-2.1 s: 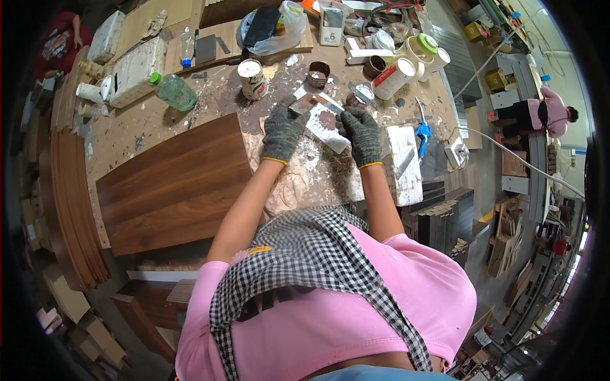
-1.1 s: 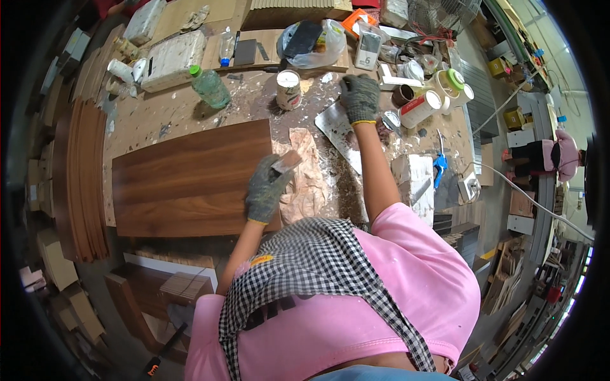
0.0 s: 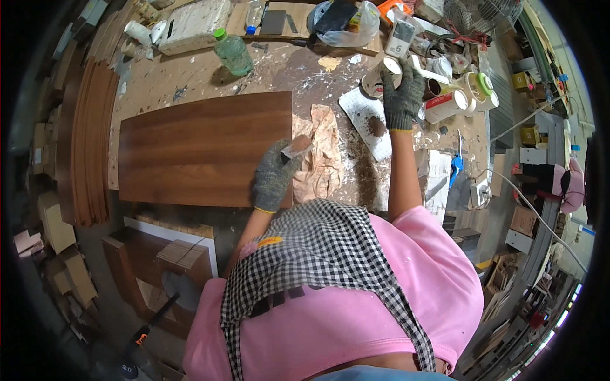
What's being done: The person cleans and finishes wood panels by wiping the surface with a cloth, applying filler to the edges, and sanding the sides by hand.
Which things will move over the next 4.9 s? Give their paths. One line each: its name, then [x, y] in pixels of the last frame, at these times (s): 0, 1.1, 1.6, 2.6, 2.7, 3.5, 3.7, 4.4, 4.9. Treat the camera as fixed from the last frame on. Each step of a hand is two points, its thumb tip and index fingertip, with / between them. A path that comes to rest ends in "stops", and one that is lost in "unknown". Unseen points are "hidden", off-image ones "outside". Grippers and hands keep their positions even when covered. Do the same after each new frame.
small flat metal filler scraper: [297, 147] [391, 121] [383, 122] [298, 93] [298, 92] [385, 119] [379, 130] [246, 88] [245, 88]
left hand: [298, 160]/[288, 145] [320, 184]/[321, 160] [327, 191]/[332, 173] [312, 176]/[312, 165] [313, 176]/[312, 165] [309, 177]/[309, 163] [297, 175]/[297, 163] [225, 184]/[207, 180] [224, 186]/[207, 181]
right hand: [383, 74]/[402, 63] [392, 122]/[394, 120] [380, 124]/[389, 119] [305, 97]/[301, 85] [305, 96]/[301, 84] [383, 121]/[390, 118] [380, 131]/[386, 128] [250, 87]/[245, 79] [253, 84]/[246, 82]

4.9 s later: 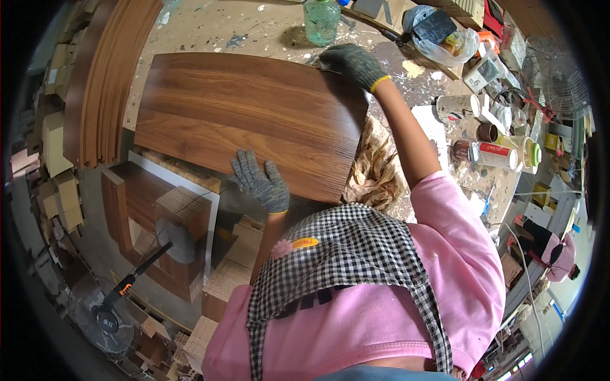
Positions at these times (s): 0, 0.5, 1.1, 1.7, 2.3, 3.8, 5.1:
small flat metal filler scraper: [319, 63] [314, 64] [372, 81] [430, 152] [378, 99] [173, 47] [178, 56]
left hand: [269, 163]/[250, 153] [267, 164]/[248, 153] [265, 159]/[250, 149] [264, 159]/[244, 147] [158, 152]/[150, 155] [155, 120]/[146, 119] [156, 123]/[147, 122]
right hand: [329, 63]/[322, 57] [328, 63]/[320, 56] [385, 84]/[378, 74] [436, 152]/[446, 147] [397, 112]/[386, 98] [172, 48]/[170, 44] [180, 53]/[177, 50]

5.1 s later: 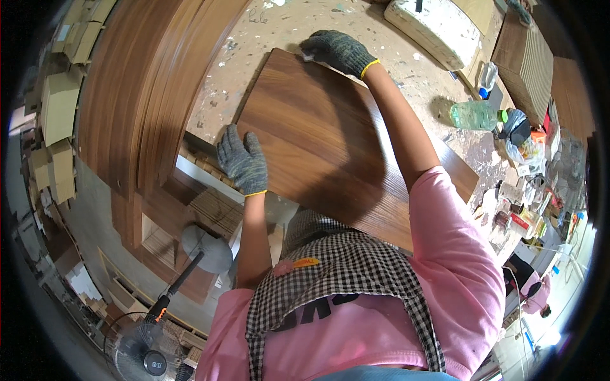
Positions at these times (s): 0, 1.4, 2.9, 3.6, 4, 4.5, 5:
stained beige cloth: [469, 234] [469, 234] [469, 234] [469, 234] [469, 234] [470, 235] [407, 133]
small flat metal filler scraper: [307, 55] [385, 90] [410, 115] [434, 133] [492, 206] [487, 219] [487, 219]
left hand: [249, 135]/[231, 127] [250, 131]/[230, 124] [242, 125]/[222, 120] stops
right hand: [313, 54]/[306, 46] [393, 91]/[386, 81] [419, 118]/[415, 111] [441, 139]/[437, 132] [490, 205]/[494, 203] [451, 231]/[459, 227] [378, 132]/[392, 113]

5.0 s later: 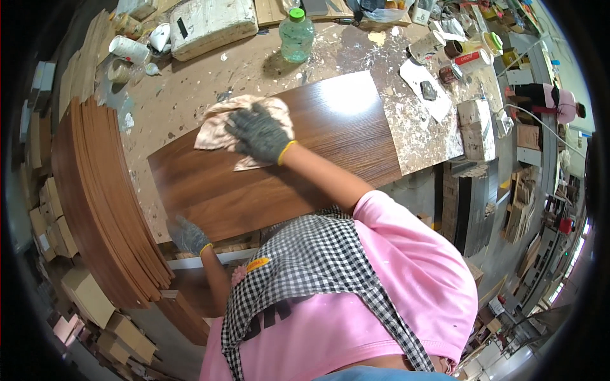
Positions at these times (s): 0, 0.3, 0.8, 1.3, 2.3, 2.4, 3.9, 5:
stained beige cloth: [243, 129] [351, 72] [288, 107] [145, 166] [164, 222] [162, 200] [336, 134] [178, 241]
left hand: [176, 215]/[168, 221] [175, 218]/[169, 222] [178, 220]/[171, 220] [179, 220]/[170, 220] [194, 234]/[184, 233] [194, 234]/[184, 232] [179, 231]/[171, 230] [155, 227]/[149, 217]
right hand: [241, 142]/[235, 120] [350, 78]/[353, 62] [310, 92]/[322, 68] [143, 165]/[142, 159] [191, 211]/[180, 203] [186, 201]/[177, 190] [320, 137]/[322, 129] [180, 251]/[172, 241]

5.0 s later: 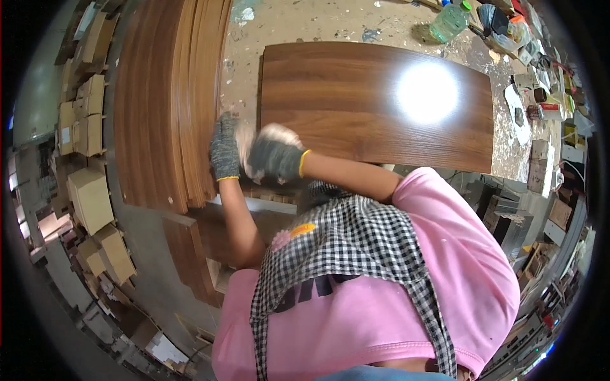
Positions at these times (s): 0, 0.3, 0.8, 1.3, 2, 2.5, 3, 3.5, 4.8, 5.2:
dark wood-grain panel: [381, 105] [381, 105] [370, 101] [364, 90] [381, 88] [370, 70] [400, 73] [382, 87] [371, 113] [370, 105]
stained beige cloth: [265, 145] [324, 126] [475, 134] [473, 106] [524, 114] [499, 76] [232, 18] [526, 80] [492, 176] [444, 134]
left hand: [229, 127]/[227, 114] [249, 99]/[249, 88] [256, 75]/[249, 77] [229, 62]/[224, 71] [216, 76]/[220, 71] [175, 58]/[193, 53] [189, 61]/[182, 50] [169, 68]/[171, 63] [221, 157]/[232, 165] [240, 129]/[243, 119]
right hand: [257, 160]/[251, 145] [330, 151]/[323, 126] [481, 128]/[485, 133] [494, 95]/[492, 96] [550, 133]/[545, 119] [498, 53]/[506, 44] [179, 58]/[181, 49] [544, 84]/[548, 79] [515, 162]/[504, 149] [436, 143]/[454, 116]

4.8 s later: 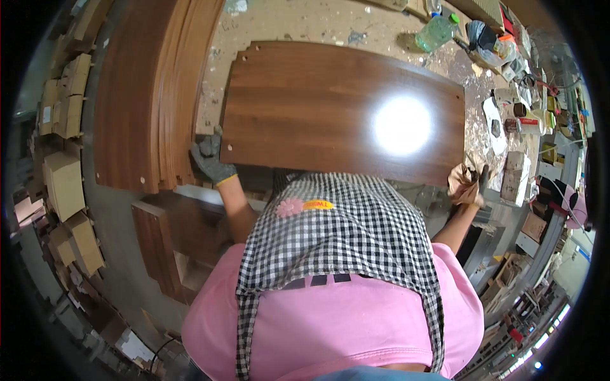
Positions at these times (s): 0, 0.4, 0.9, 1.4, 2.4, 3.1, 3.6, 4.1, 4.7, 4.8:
stained beige cloth: [464, 183] [419, 138] [227, 201] [308, 68] [384, 135] [394, 130] [227, 209] [227, 128] [459, 150] [451, 151]
left hand: [196, 143]/[205, 152] [217, 116]/[221, 107] [202, 112]/[210, 102] [232, 120]/[228, 115] [212, 120]/[208, 117] [229, 102]/[226, 121] [222, 101]/[221, 94] [198, 151]/[194, 135] [235, 136]/[235, 134] [232, 138]/[232, 133]
right hand: [488, 170]/[478, 158] [410, 146]/[431, 121] [227, 182]/[217, 181] [297, 81]/[317, 48] [403, 155]/[404, 145] [378, 165]/[390, 139] [231, 191]/[216, 186] [241, 145]/[234, 126] [441, 160]/[458, 150] [449, 159]/[466, 155]

